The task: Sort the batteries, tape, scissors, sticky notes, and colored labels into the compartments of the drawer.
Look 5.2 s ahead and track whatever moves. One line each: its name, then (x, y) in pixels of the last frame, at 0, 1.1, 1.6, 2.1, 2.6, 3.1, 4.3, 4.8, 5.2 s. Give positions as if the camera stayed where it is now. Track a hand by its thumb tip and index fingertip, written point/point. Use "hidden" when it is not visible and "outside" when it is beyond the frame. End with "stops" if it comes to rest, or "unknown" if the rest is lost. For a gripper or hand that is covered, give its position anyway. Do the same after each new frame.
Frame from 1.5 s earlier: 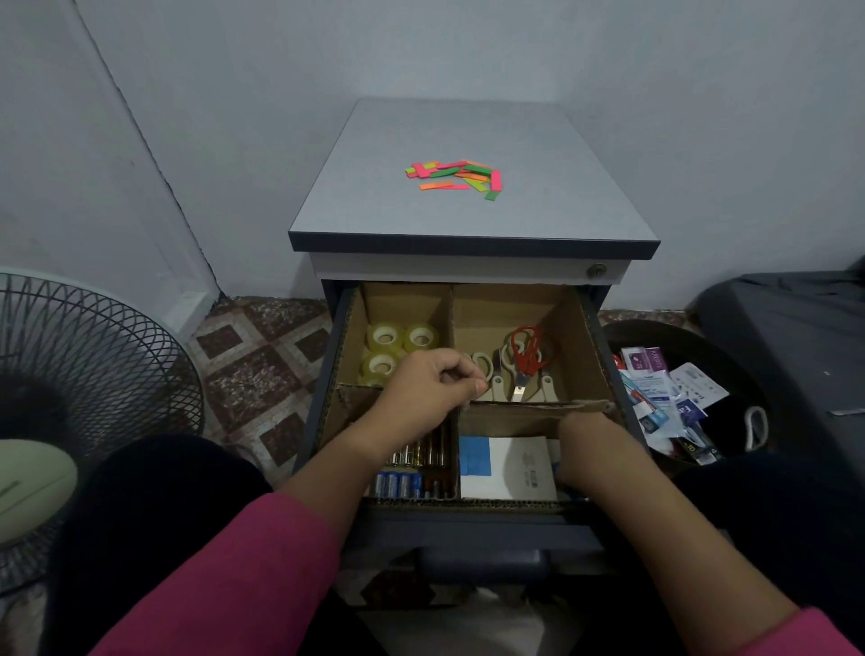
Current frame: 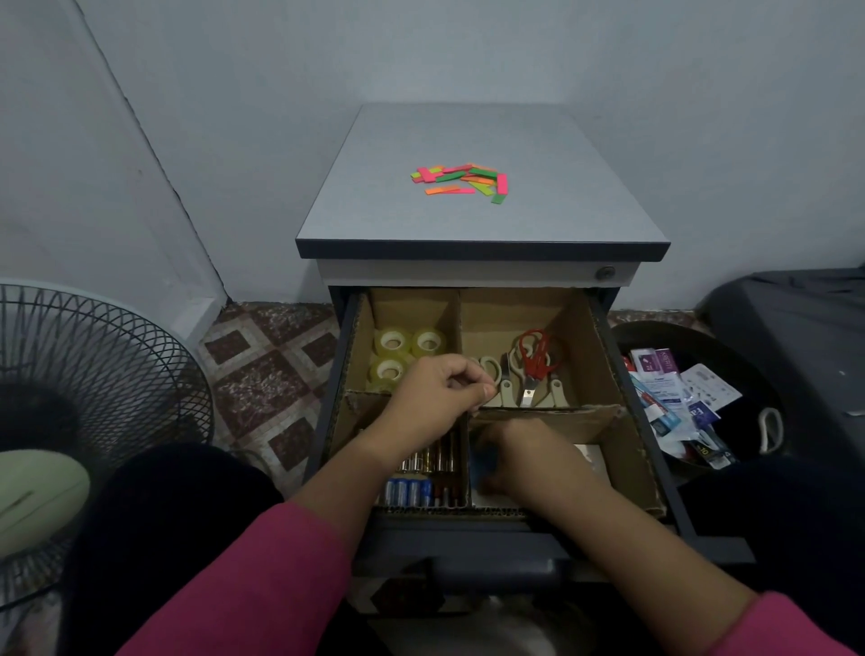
left hand: (489, 390)/(491, 388) (490, 392)/(494, 389) (491, 390)/(494, 388) (490, 390)/(493, 388) (490, 390)/(493, 389) (490, 389)/(492, 389) (472, 405)/(506, 412) (498, 450)/(500, 444) (503, 450)/(498, 449)
right hand: (478, 478)/(469, 445) (478, 470)/(473, 453) (578, 456)/(575, 452) (579, 453)/(572, 448) (577, 457)/(571, 450) (506, 462)/(498, 453) (498, 465)/(485, 439) (497, 461)/(496, 454) (498, 459)/(494, 450)

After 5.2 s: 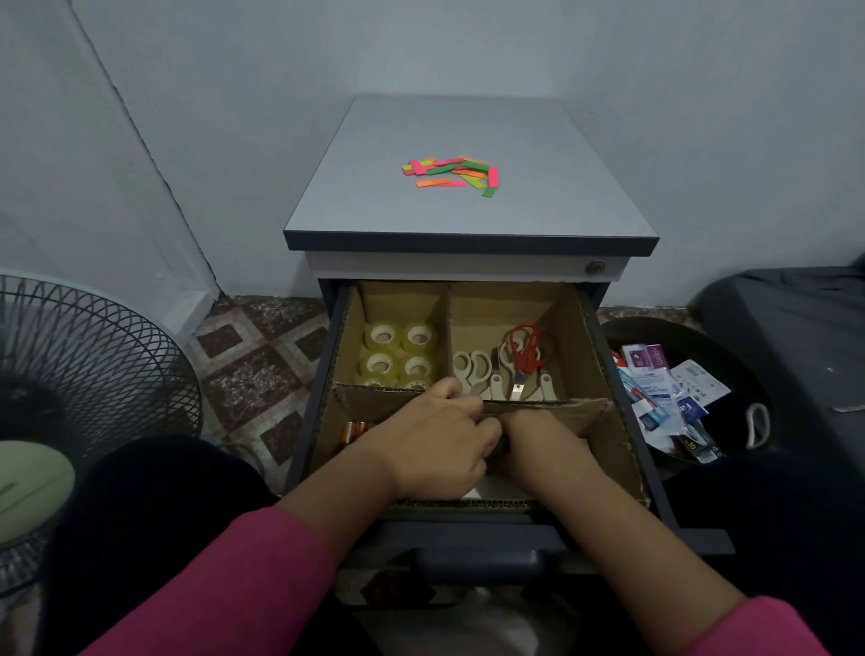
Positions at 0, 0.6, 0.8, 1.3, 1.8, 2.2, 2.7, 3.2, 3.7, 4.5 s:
left hand: (490, 443)/(485, 442) (418, 349)/(439, 356) (419, 350)/(442, 357) (435, 360)/(458, 370) (442, 264)/(459, 245) (428, 202)/(433, 183) (459, 171)/(457, 174) (462, 174)/(459, 177) (450, 150)/(456, 151) (457, 171)/(458, 170)
right hand: (485, 452)/(482, 443) (488, 455)/(475, 431) (485, 452)/(476, 430) (480, 422)/(472, 429) (489, 270)/(478, 272) (519, 190)/(514, 198) (497, 168)/(497, 173) (497, 167)/(497, 183) (492, 147)/(496, 159) (467, 171)/(468, 174)

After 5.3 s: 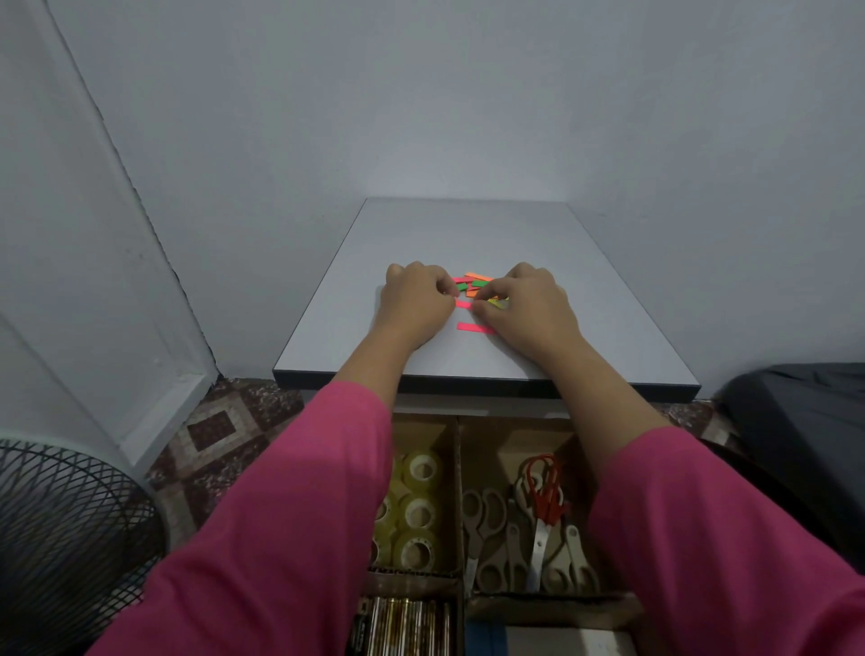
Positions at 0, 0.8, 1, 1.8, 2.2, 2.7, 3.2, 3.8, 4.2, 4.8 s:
small cluster of pink label strips: hidden hidden hidden (432, 283) (436, 280) (466, 289) (459, 280) (457, 286) (441, 274) (440, 274)
left hand: (442, 287)/(456, 292) (452, 287)/(458, 296) (417, 278)/(436, 271) (418, 288)/(413, 272) (418, 286)/(428, 284) (460, 297)/(469, 296) (436, 273)/(446, 275) (435, 276)/(445, 288) (421, 273)/(432, 269) (421, 276)/(429, 265)
right hand: (477, 293)/(476, 293) (512, 285)/(495, 285) (524, 282)/(503, 276) (492, 271)/(485, 271) (475, 273)/(479, 276) (486, 272)/(481, 270) (487, 278)/(481, 284) (499, 260)/(492, 269) (481, 265)/(475, 268) (469, 274)/(473, 276)

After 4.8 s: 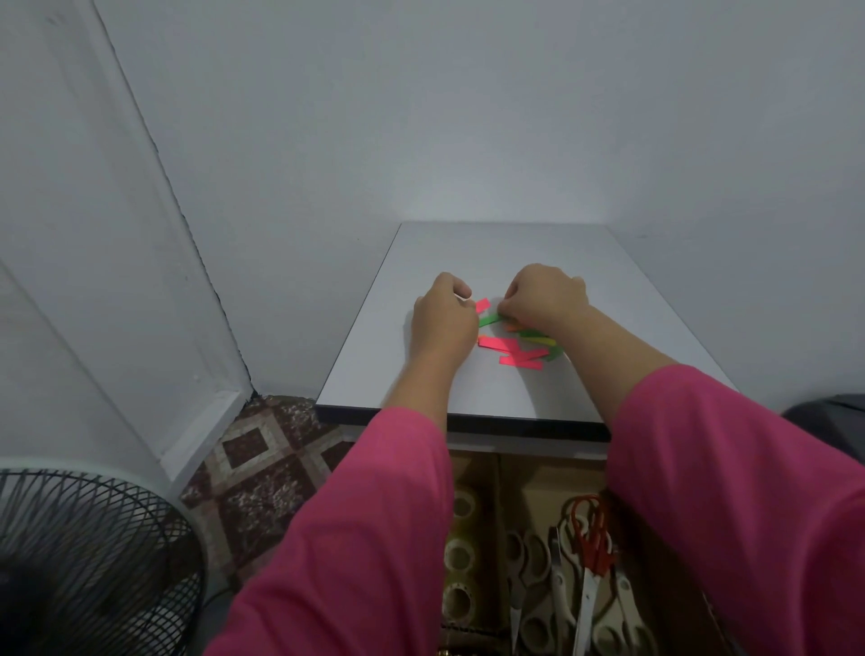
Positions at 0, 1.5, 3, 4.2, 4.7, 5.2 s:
bunch of pink label strips: (515, 353) (513, 355) (522, 369) (506, 367) (510, 372) (524, 365)
small cluster of pink label strips: (481, 306) (504, 314) (485, 316) (474, 316) (477, 318) (482, 321)
left hand: (461, 306)/(469, 295) (496, 310)/(508, 309) (474, 321)/(476, 322) (460, 321)/(461, 319) (462, 324)/(462, 320) (468, 328)/(470, 325)
right hand: (509, 303)/(513, 305) (503, 353)/(516, 341) (502, 359)/(526, 348) (500, 369)/(516, 353) (509, 386)/(522, 367) (509, 351)/(517, 343)

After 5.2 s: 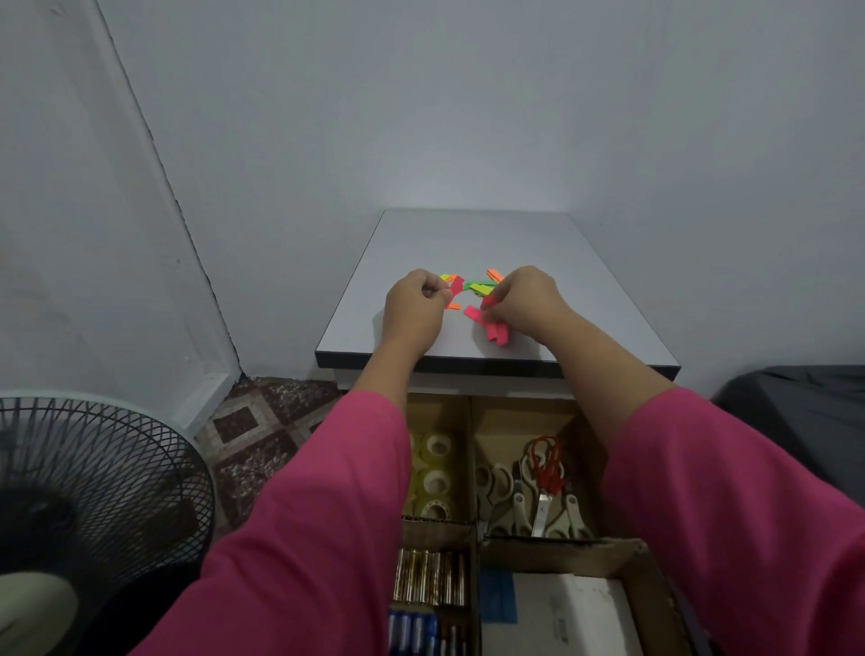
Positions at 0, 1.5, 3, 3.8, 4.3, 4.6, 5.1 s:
bunch of pink label strips: (492, 326) (617, 533) (598, 626) (569, 642) (604, 622) (602, 622) (604, 635)
small cluster of pink label strips: (456, 285) (500, 351) (510, 471) (521, 488) (531, 512) (534, 518) (599, 620)
left hand: (444, 291)/(445, 288) (481, 353)/(486, 348) (490, 473)/(500, 464) (502, 484)/(515, 482) (516, 507)/(529, 500) (520, 510)/(533, 507) (590, 609)/(597, 610)
right hand: (478, 309)/(485, 305) (588, 516)/(593, 519) (611, 603)/(607, 594) (584, 626)/(586, 617) (629, 578)/(623, 582) (622, 626)/(629, 595) (649, 567)/(641, 578)

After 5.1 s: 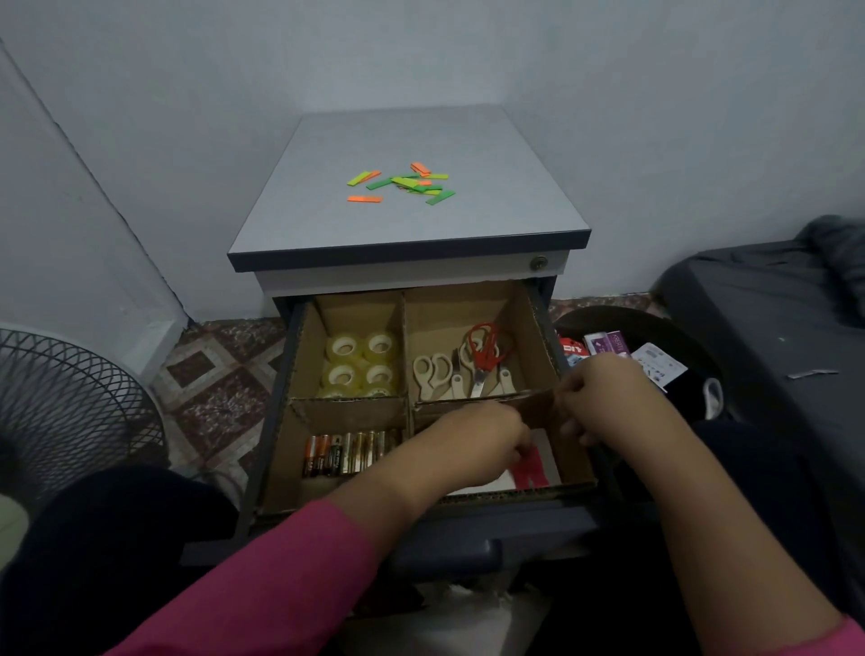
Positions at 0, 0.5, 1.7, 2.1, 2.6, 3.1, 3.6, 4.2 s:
pink label strip: hidden hidden (496, 456) (476, 458) (455, 447) (452, 444) stops
left hand: (513, 449)/(521, 450) (518, 440)/(525, 441) (439, 383)/(451, 375) (392, 426)/(449, 426) (439, 460)/(434, 477) (446, 461)/(430, 480) (444, 463)/(430, 481) (444, 450)/(429, 471)
right hand: (562, 406)/(558, 419) (560, 412)/(555, 426) (511, 446)/(499, 451) (486, 468)/(477, 440) (461, 461)/(456, 434) (460, 450)/(452, 431) (456, 450)/(450, 431) (515, 446)/(522, 451)

